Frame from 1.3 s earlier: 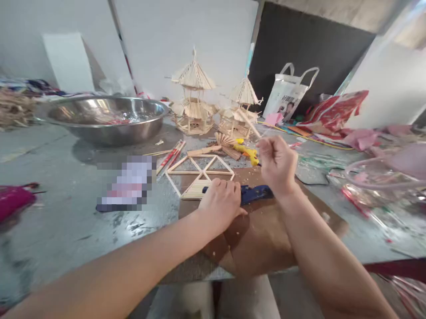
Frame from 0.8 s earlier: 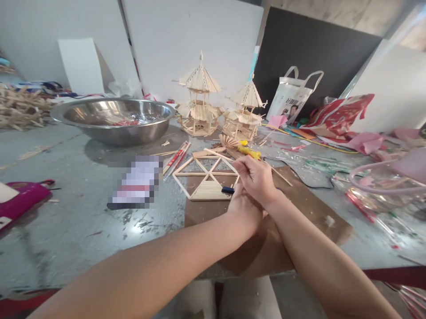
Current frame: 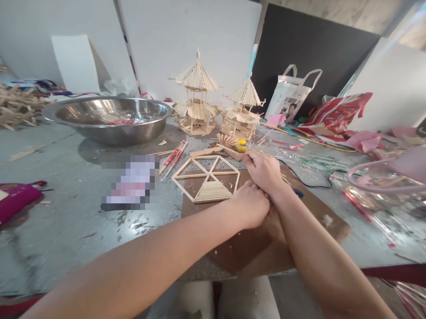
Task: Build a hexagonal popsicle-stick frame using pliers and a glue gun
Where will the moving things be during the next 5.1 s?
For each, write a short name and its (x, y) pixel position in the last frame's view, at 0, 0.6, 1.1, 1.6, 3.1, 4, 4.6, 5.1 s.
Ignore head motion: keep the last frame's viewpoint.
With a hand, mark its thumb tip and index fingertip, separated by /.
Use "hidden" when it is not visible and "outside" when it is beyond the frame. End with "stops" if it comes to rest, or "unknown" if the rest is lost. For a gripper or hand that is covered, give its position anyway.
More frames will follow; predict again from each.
blue cutting pliers: (256, 193) (285, 195) stops
thin wooden stick: (234, 152) (231, 169) (228, 169) (229, 171) (246, 181) (227, 176) (269, 184) (260, 184)
right hand: (242, 156)/(243, 162) (232, 168)/(237, 172) (231, 167)/(237, 171) (230, 168)/(239, 175) (224, 182)/(224, 185) (229, 174)/(228, 181) (233, 170)/(229, 172) (221, 179)/(219, 181)

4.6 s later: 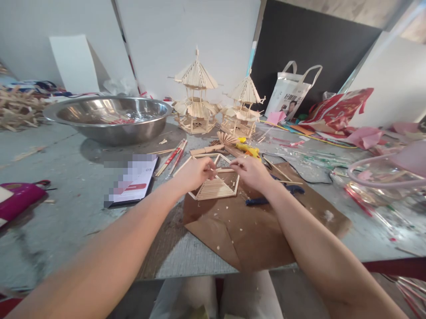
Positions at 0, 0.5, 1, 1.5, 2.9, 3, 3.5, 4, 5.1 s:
blue cutting pliers: (286, 191) (286, 191) (286, 191) (286, 191) (266, 191) (266, 190) (295, 178) hidden (221, 121)
thin wooden stick: (270, 180) (261, 179) (261, 180) (263, 180) (273, 178) (273, 178) (273, 178) (273, 178) (274, 200)
left hand: (216, 172)/(215, 171) (211, 169)/(208, 175) (215, 182)/(214, 185) (213, 184)/(214, 187) (217, 183)/(214, 186) (217, 183)/(214, 186) (217, 183)/(213, 187) (218, 178)/(214, 182) (199, 144)/(199, 153)
right hand: (234, 167)/(230, 169) (222, 176)/(220, 178) (224, 182)/(221, 183) (226, 180)/(222, 184) (254, 195)/(263, 208) (260, 195)/(270, 205) (298, 188)/(292, 183) unknown

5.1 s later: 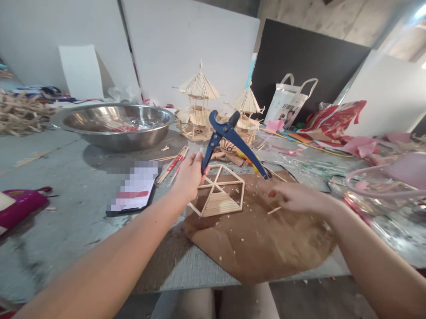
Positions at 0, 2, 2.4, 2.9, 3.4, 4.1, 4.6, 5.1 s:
blue cutting pliers: (225, 132) (217, 127) (229, 133) (260, 151) (261, 158) (248, 162) (246, 163) (244, 164)
thin wooden stick: (276, 209) hidden (224, 163) (238, 174) (225, 166) (225, 168) (229, 176) (220, 192)
hexagonal wooden stick frame: (215, 186) (215, 186) (215, 186) (215, 186) (217, 188) (217, 188) (218, 194) (218, 194)
left hand: (203, 153)/(203, 161) (196, 150)/(198, 160) (205, 156)/(206, 165) (223, 164)/(223, 173) (221, 192)/(219, 194) (217, 193)/(217, 195) (220, 201)/(211, 206) (218, 200)/(215, 204)

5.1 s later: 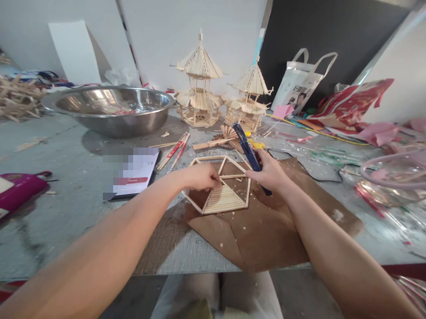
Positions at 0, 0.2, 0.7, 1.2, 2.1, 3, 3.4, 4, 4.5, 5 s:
blue cutting pliers: (248, 151) (246, 151) (245, 153) (239, 158) stops
thin wooden stick: (220, 179) (220, 179) (220, 175) (220, 169) (218, 172) stops
left hand: (219, 187)/(216, 192) (219, 187)/(216, 192) (222, 177)/(218, 182) (222, 156)/(220, 164) (223, 159)/(221, 168) (226, 160)/(220, 172) (227, 160)/(220, 172) (227, 160)/(221, 170) (228, 160)/(224, 169) (227, 160)/(224, 168)

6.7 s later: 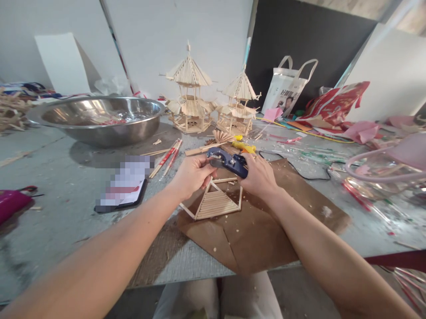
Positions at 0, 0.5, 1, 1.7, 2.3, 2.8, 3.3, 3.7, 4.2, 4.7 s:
blue cutting pliers: (230, 162) (229, 161) (229, 162) (228, 162) (237, 153) (233, 157) (230, 162) stops
right hand: (241, 175)/(239, 159) (241, 174)/(240, 159) (241, 175)/(239, 159) (241, 175)/(239, 162) (255, 159)/(254, 136) (244, 170)/(243, 149) (242, 174)/(239, 156) (242, 174)/(239, 157) stops

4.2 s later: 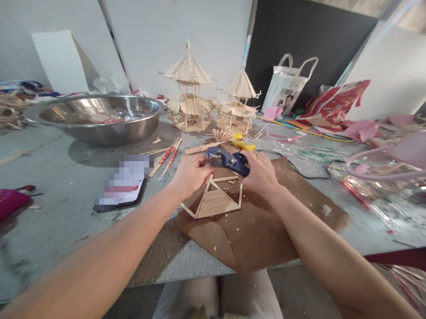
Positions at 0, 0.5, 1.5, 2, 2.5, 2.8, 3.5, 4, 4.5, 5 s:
blue cutting pliers: (229, 160) (229, 160) (229, 160) (240, 152) (239, 156) (237, 161) (231, 170) (232, 158) stops
thin wooden stick: (210, 178) (211, 178) (211, 177) (224, 163) (225, 168) (223, 164) (222, 180) (211, 176) stops
left hand: (222, 164)/(213, 175) (217, 166)/(212, 174) (221, 163)/(215, 170) (225, 163)/(220, 166) (231, 173)/(229, 172) (227, 171)/(224, 178) (224, 188)/(218, 193) (219, 165)/(213, 175) stops
right hand: (242, 173)/(239, 157) (242, 173)/(239, 159) (240, 174)/(241, 166) (235, 170)/(236, 167) (231, 176)/(231, 168) (232, 176)/(230, 166) (234, 184)/(227, 175) (243, 173)/(240, 153) (243, 173)/(240, 154) (243, 173)/(240, 157)

